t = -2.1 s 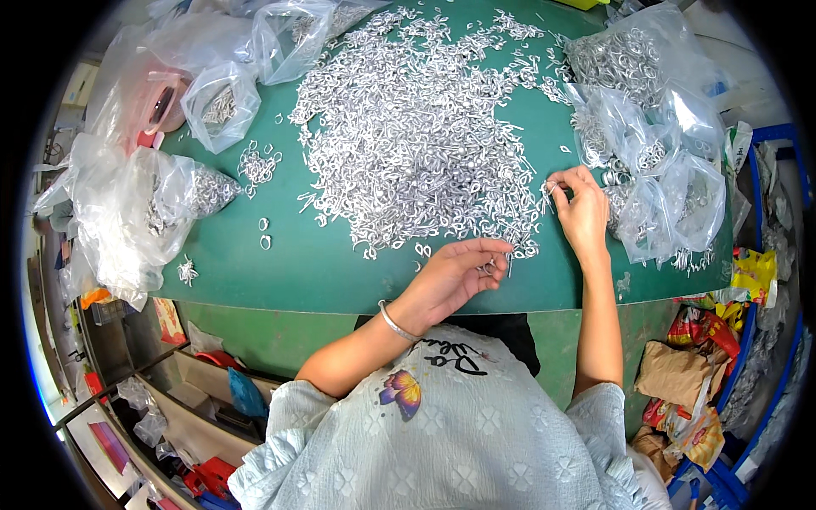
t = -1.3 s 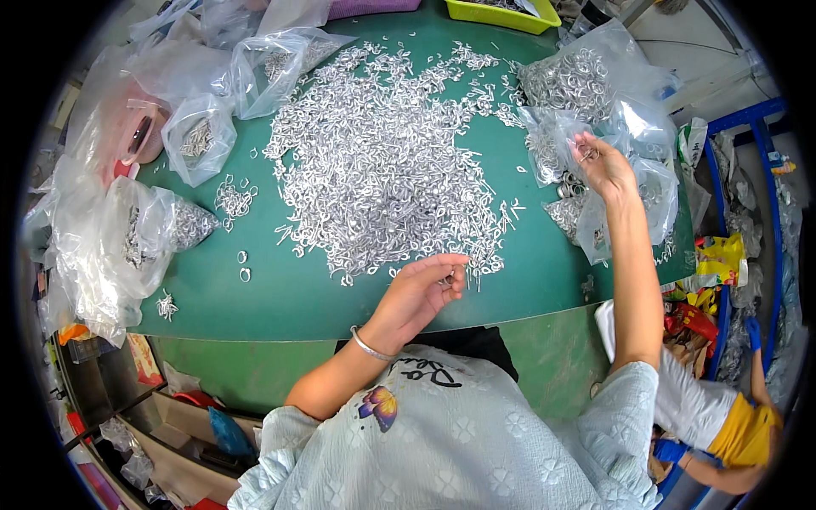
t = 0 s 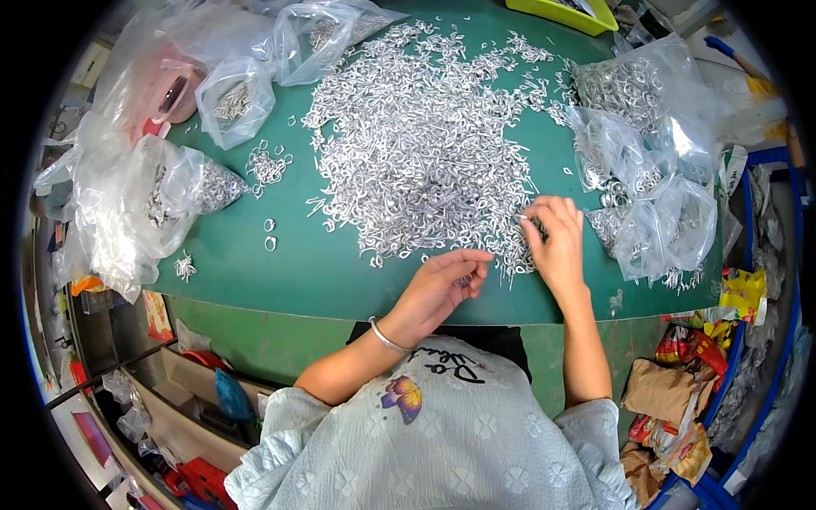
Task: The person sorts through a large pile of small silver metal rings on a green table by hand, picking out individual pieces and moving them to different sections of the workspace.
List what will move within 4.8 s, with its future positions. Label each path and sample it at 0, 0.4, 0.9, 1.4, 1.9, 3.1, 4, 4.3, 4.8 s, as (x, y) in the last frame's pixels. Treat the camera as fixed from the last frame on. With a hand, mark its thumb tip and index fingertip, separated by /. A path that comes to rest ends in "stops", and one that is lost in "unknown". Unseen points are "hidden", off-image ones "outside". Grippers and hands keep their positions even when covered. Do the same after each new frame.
small bunch of silver rings: (465, 280) (464, 280) hidden hidden hidden (469, 253) hidden hidden hidden
handful of silver rings: hidden hidden (536, 223) (519, 244) hidden (539, 233) (507, 261) (490, 263) hidden
left hand: (474, 263)/(492, 257) (472, 261)/(490, 256) (481, 259)/(497, 255) (505, 248)/(512, 246) (466, 191)/(464, 177) (471, 214)/(503, 229) (296, 187)/(303, 188) (439, 251)/(439, 243) (468, 262)/(480, 256)
right hand: (522, 222)/(526, 215) (540, 215)/(537, 209) (542, 222)/(541, 215) (529, 239)/(518, 228) (504, 180)/(508, 177) (511, 232)/(509, 224) (479, 260)/(470, 252) (469, 264)/(462, 252) (639, 169)/(635, 174)

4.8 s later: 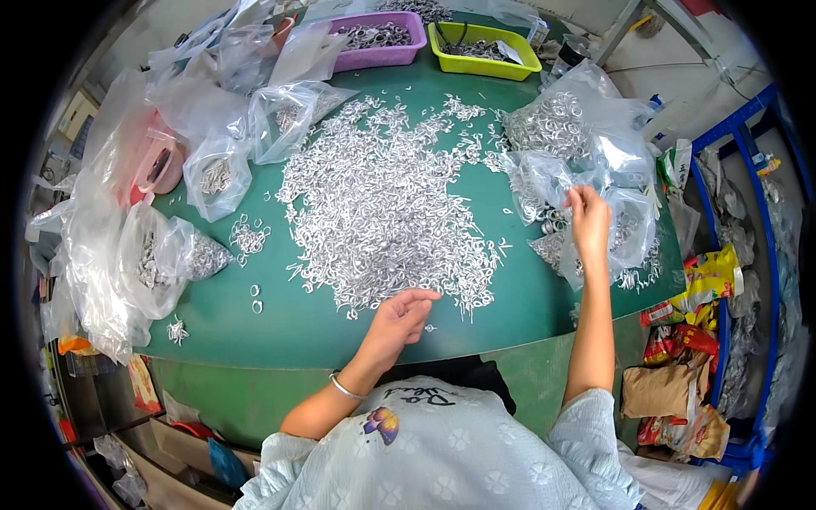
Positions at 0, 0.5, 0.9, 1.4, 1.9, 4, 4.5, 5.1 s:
small bunch of silver rings: hidden hidden hidden (415, 312) (398, 318) hidden hidden hidden
handful of silver rings: hidden hidden hidden (467, 283) (497, 297) hidden hidden hidden
left hand: (430, 304)/(440, 298) (419, 307)/(430, 307) (427, 301)/(438, 296) (418, 313)/(434, 288) (406, 316)/(413, 298) (368, 290)/(371, 268) (374, 289)/(373, 267) (355, 252)/(352, 237)
right hand: (570, 193)/(568, 197) (612, 213)/(608, 219) (619, 88)/(618, 88) (470, 287)/(453, 272) (487, 301)/(481, 294) (432, 293)/(404, 289) (422, 276)/(397, 272) (398, 268)/(376, 267)

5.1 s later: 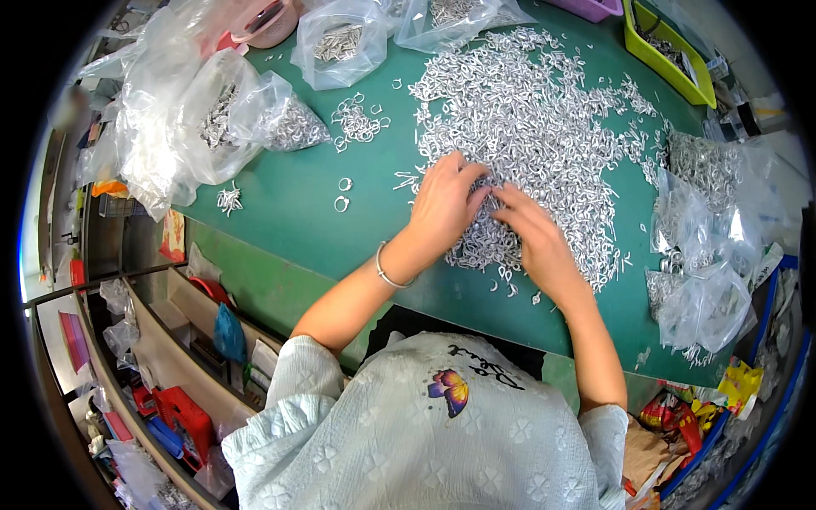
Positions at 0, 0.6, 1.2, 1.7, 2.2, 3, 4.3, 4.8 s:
left hand: (482, 189)/(487, 173) (449, 217)/(450, 202) (471, 177)/(470, 175) (545, 226)/(542, 221) (504, 177)/(512, 174) (516, 202)/(525, 187) (506, 169)/(509, 149) (492, 197)/(500, 176)
right hand: (521, 229)/(500, 218) (566, 233)/(553, 225) (509, 205)/(513, 195) (559, 222)/(547, 237) (631, 263)/(619, 269) (610, 178)/(605, 169) (578, 176)/(566, 163) (595, 213)/(587, 208)

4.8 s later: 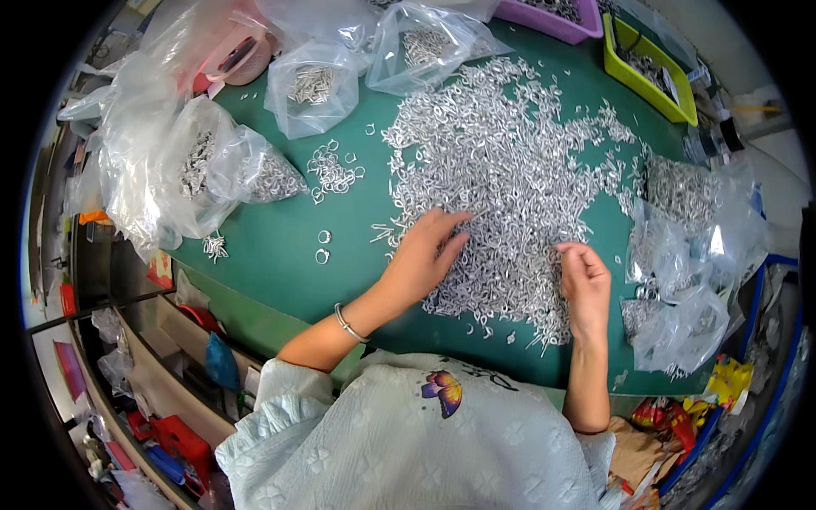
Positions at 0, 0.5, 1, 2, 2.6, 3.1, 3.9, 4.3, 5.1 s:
small bunch of silver rings: hidden (485, 296) (490, 310) hidden (340, 228) hidden hidden hidden hidden
left hand: (467, 244)/(475, 222) (480, 269)/(513, 265) (493, 305)/(510, 278) (449, 309)/(464, 298) (346, 225)/(362, 207) (364, 216)/(375, 194) (462, 273)/(484, 233) (467, 278)/(481, 252) (458, 299)/(473, 283)
right hand: (569, 252)/(561, 248) (580, 303)/(570, 291) (678, 286)/(679, 268) (503, 323)/(509, 295) (453, 313)/(444, 292) (509, 304)/(506, 294) (507, 279)/(516, 243) (510, 283)/(519, 252) (512, 330)/(518, 309)

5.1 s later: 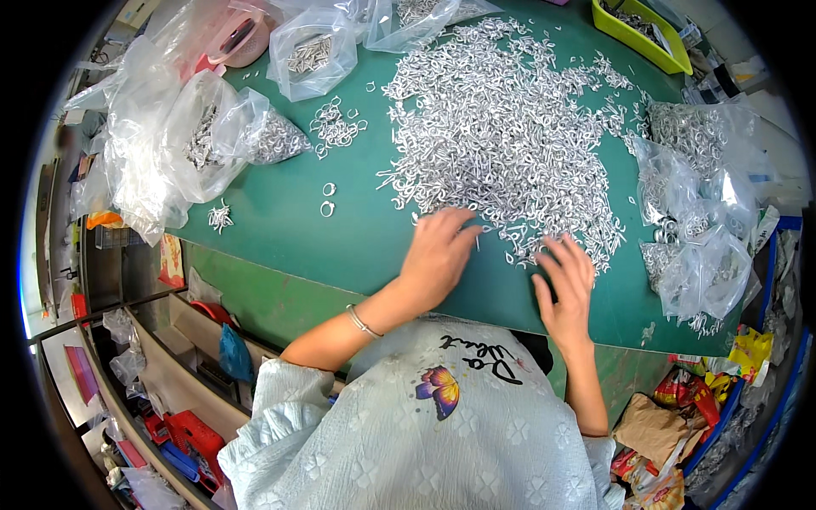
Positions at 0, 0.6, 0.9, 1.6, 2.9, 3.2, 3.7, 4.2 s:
left hand: (470, 249)/(485, 228) (477, 253)/(484, 240) (481, 251)/(493, 241) (480, 287)/(496, 275) (480, 242)/(494, 228) (523, 262)/(534, 242) (526, 258)/(535, 245) (524, 260)/(537, 250)
right hand: (530, 279)/(534, 254) (525, 264)/(531, 254) (568, 256)/(570, 253) (509, 286)/(515, 279) (560, 260)/(565, 249) (560, 263)/(571, 251) (563, 256)/(572, 252) (542, 272)/(550, 250)

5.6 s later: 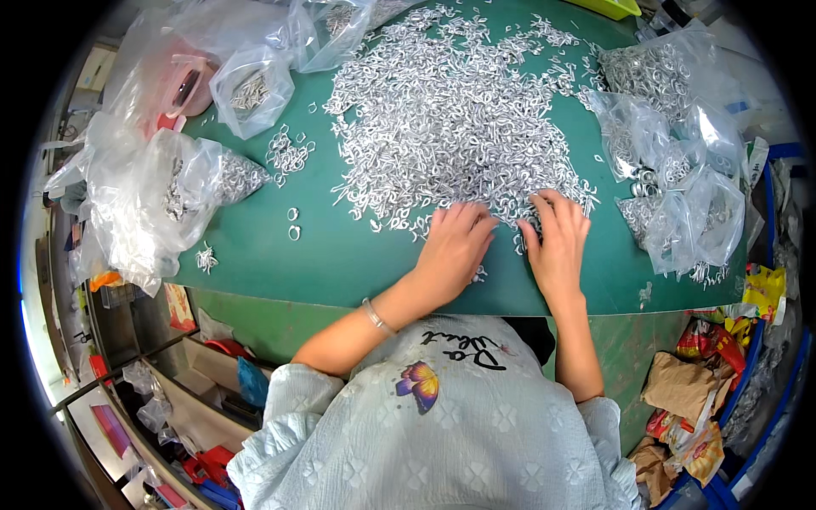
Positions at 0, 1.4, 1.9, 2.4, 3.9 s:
left hand: (487, 242)/(498, 224) (490, 294)/(497, 282) (508, 229)/(513, 219) (521, 198)/(533, 183) (487, 277)/(493, 267)
right hand: (529, 225)/(535, 210) (542, 237)/(550, 232) (541, 240)/(548, 240) (561, 203)/(565, 198) (533, 208)/(537, 204)

